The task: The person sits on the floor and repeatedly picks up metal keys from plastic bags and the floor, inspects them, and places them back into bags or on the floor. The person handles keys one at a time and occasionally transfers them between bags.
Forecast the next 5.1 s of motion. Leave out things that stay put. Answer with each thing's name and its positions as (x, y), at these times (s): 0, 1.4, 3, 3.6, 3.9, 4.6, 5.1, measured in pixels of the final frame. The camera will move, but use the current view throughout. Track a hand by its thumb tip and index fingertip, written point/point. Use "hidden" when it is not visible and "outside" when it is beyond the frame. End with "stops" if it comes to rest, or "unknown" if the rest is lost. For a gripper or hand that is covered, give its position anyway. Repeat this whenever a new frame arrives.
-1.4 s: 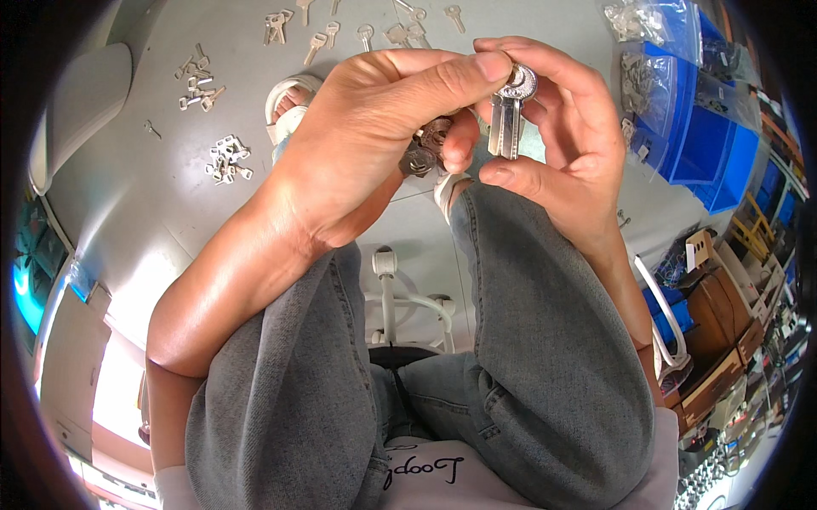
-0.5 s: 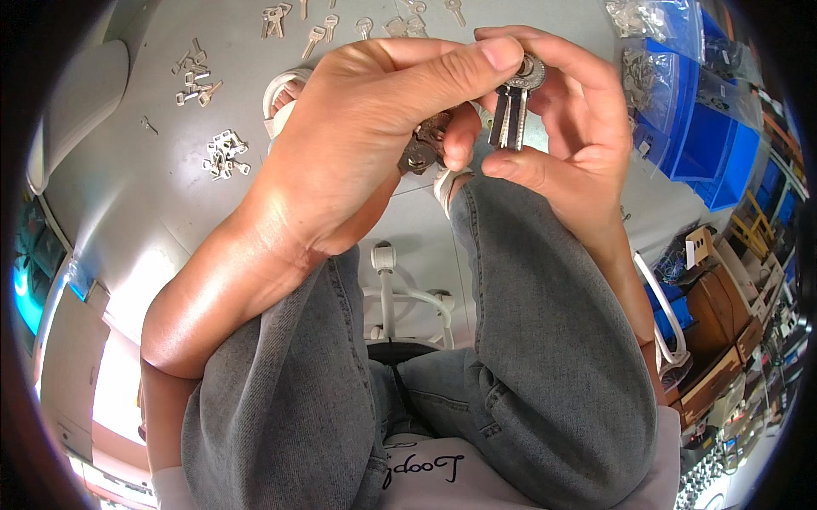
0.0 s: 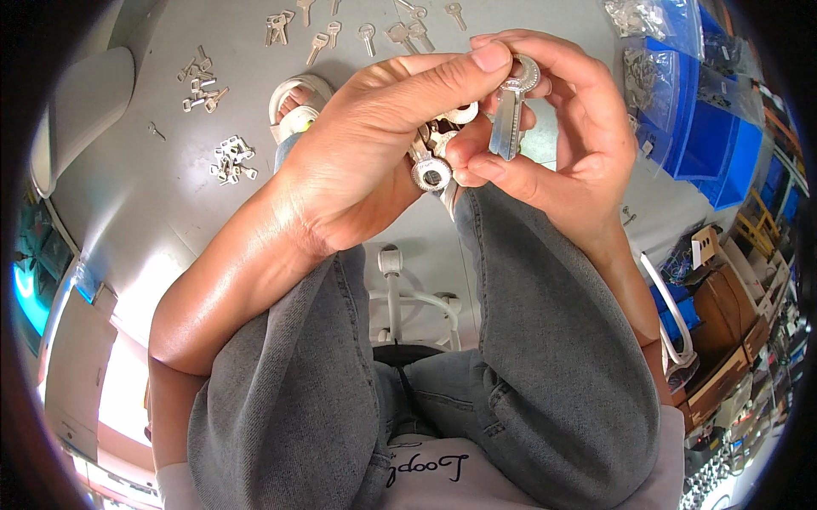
bunch of round-headed keys: (438, 150) (427, 147) (421, 130) hidden hidden hidden hidden
left hand: (491, 49)/(521, 98) (455, 45)/(510, 106) (426, 104)/(438, 111) (431, 116)/(423, 102) (437, 117)/(443, 101) (413, 116)/(415, 103) (407, 121)/(412, 105)
right hand: (477, 151)/(512, 33) (493, 142)/(508, 58) (445, 124)/(451, 127) (449, 123)/(455, 125) (444, 143)/(459, 139) (460, 136)/(468, 126) (457, 150)/(463, 141)

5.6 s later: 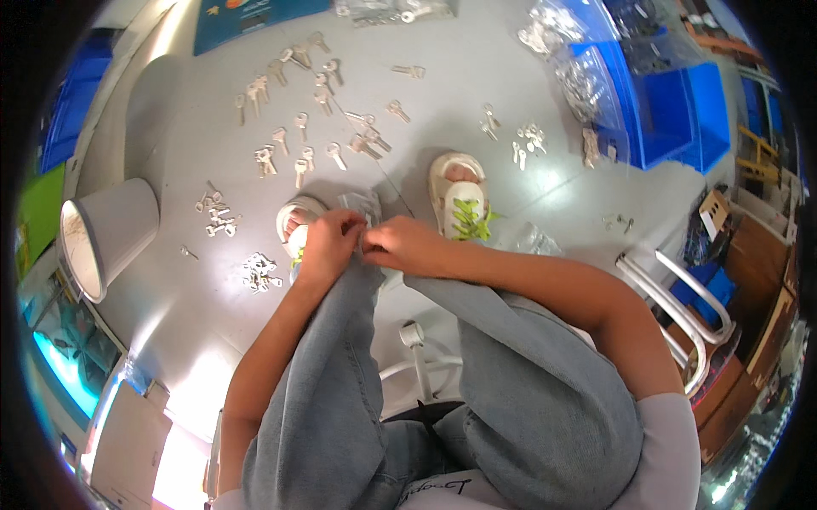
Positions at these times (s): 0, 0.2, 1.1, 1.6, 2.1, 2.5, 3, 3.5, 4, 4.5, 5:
small clear zip bag: (361, 213) (342, 219) stops
clear bag of keys with small label: (419, 9) (421, 8) (431, 6) (438, 144) (447, 176) (448, 183) (424, 208) (438, 202) (443, 208) stops
printed clear bag of keys with handwritten label: hidden hidden hidden hidden hidden hidden hidden (376, 4) (376, 4) (390, 3) (399, 107)
left hand: (358, 227)/(358, 220) (328, 238)/(330, 227) (331, 265)/(339, 253) (423, 179)/(422, 141) (420, 214)/(417, 163) (410, 213)/(415, 176) (418, 234)/(411, 217) (427, 260)/(436, 228) (434, 354)/(486, 291) (432, 339)/(479, 280) (395, 159)/(402, 138)
right hand: (372, 257)/(374, 247) (387, 148)/(388, 147) (458, 5)/(462, 4) (524, 116)/(463, 121) (529, 159)/(462, 158) (512, 175)/(489, 163) (436, 217)/(445, 220) (460, 210)/(468, 208) (437, 42)/(440, 27) (397, 9)/(410, 5) (433, 60)/(430, 74)

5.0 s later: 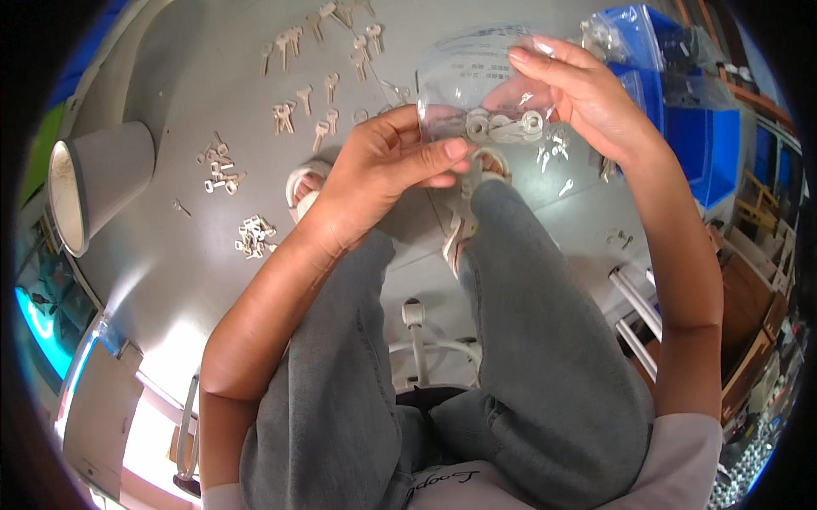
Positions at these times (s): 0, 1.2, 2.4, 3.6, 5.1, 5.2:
printed clear bag of keys with handwritten label: (488, 89) (431, 166) (427, 194) (502, 162) (462, 155) (450, 150)
round-headed silver key: hidden hidden hidden hidden (598, 144) (641, 164)
left hand: (458, 141)/(457, 119) (381, 158)/(391, 156) (410, 200)/(383, 225) (421, 163)/(438, 135) (395, 175)/(398, 152) (389, 175)/(393, 154)
right hand: (514, 51)/(501, 63) (528, 140)/(511, 142) (456, 208)/(462, 212) (566, 155)/(547, 134) (622, 160)/(610, 134) (657, 169)/(644, 148)

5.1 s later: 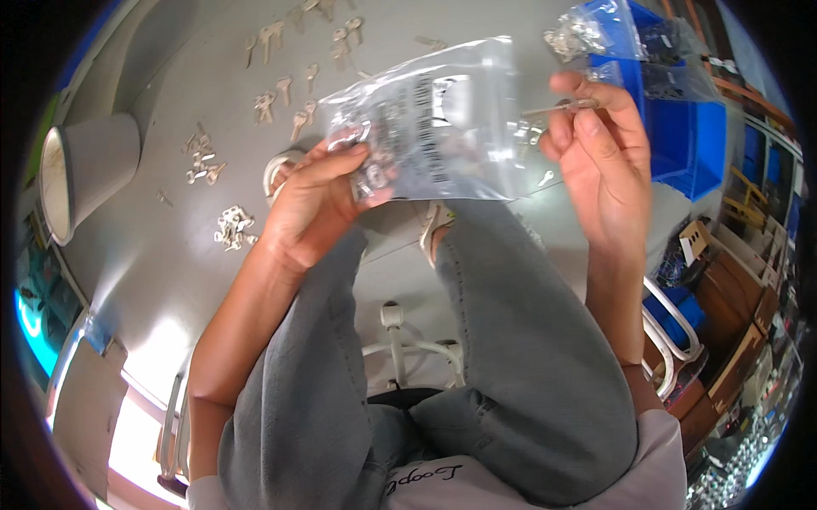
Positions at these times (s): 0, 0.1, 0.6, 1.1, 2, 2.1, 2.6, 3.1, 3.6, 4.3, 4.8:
small clear zip bag: (328, 177) (328, 177) (328, 177) (328, 177) (328, 177) (328, 177) (334, 181) (342, 175) (344, 168) stops
printed clear bag of keys with handwritten label: (428, 125) (417, 121) (437, 146) (436, 155) (422, 236) (418, 227) stops
round-headed silver key: (564, 106) (610, 122) (595, 127) (569, 128) hidden hidden hidden hidden hidden (524, 162) (513, 176)
left hand: (363, 149)/(368, 130) (358, 151)/(364, 132) (363, 162)/(373, 142) (364, 164)/(375, 143) (384, 243)/(377, 230) (342, 210)/(335, 206) (316, 201)/(314, 188) (334, 193)/(329, 193) (324, 198)/(329, 188) (326, 179)/(331, 174) (328, 176)/(339, 164)
right hand: (590, 120)/(576, 95) (627, 127)/(612, 105) (631, 97)/(565, 43) (631, 93)/(549, 48) (442, 224)/(454, 218) (442, 225)/(457, 217) (390, 191)/(387, 197) (354, 203)/(363, 193) (349, 190)/(360, 194) (513, 139)/(495, 138) (501, 153)/(486, 154)

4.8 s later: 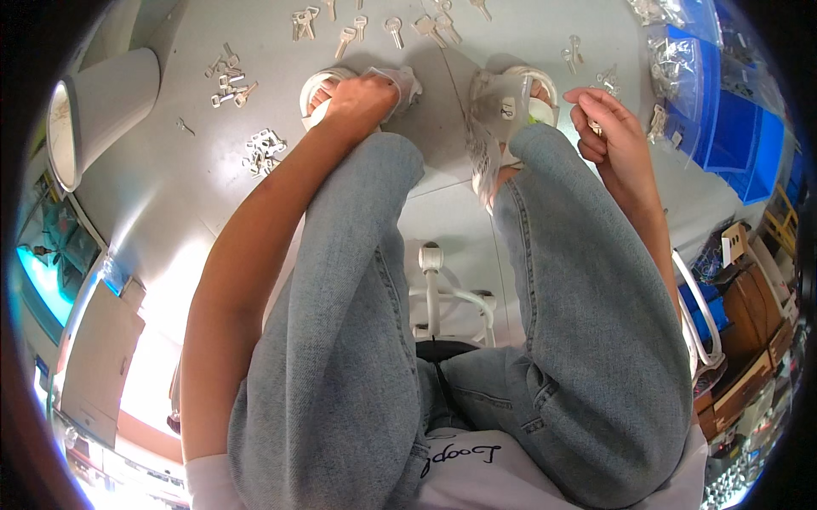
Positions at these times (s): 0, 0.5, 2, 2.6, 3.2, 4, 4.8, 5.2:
round-headed silver key: (596, 126) (586, 121) (551, 60) (587, 61) (575, 68) (567, 63) (560, 88) (557, 79)
round-headed silver key: hidden hidden (542, 65) (535, 58) (550, 64) (546, 62) (560, 88) (555, 79)
left hand: (376, 99)/(389, 88) (376, 101)/(387, 91) (500, 61)/(535, 83) (519, 71)/(532, 76) (534, 77)/(541, 81) (541, 82)/(553, 85) (555, 87)/(569, 114) (546, 113)/(545, 115)
right hand: (587, 98)/(568, 96) (623, 80)/(563, 68) (581, 41)/(548, 39) (621, 23)/outside (619, 34)/outside (576, 19)/outside (540, 171)/(521, 11) (545, 113)/(542, 14)

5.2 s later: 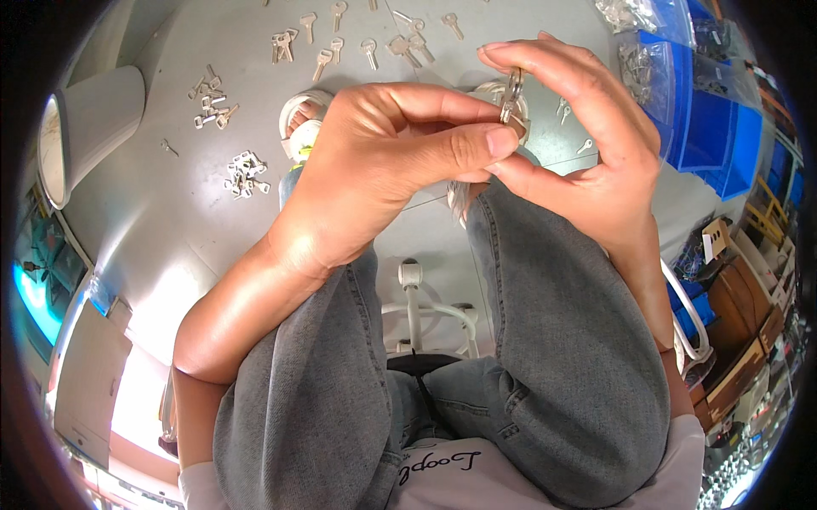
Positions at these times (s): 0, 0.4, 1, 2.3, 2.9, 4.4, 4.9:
printed clear bag of keys with handwritten label: hidden hidden hidden hidden hidden (452, 178) (507, 56)
round-headed silver key: (513, 99) (510, 95) (519, 101) (597, 102) (495, 141) hidden hidden
round-headed silver key: (511, 99) (507, 95) (515, 101) (595, 102) (482, 142) hidden hidden
left hand: (501, 134)/(504, 135) (491, 128)/(497, 130) (490, 102)/(503, 124) (578, 156)/(600, 138) (487, 95)/(502, 114) (400, 130)/(397, 119) (408, 27)/(428, 40)
right hand: (504, 132)/(495, 39) (500, 130)/(493, 36) (495, 145)/(502, 34) (570, 200)/(535, 10) (532, 114)/(503, 49) (471, 190)/(489, 193) (603, 53)/(590, 51)

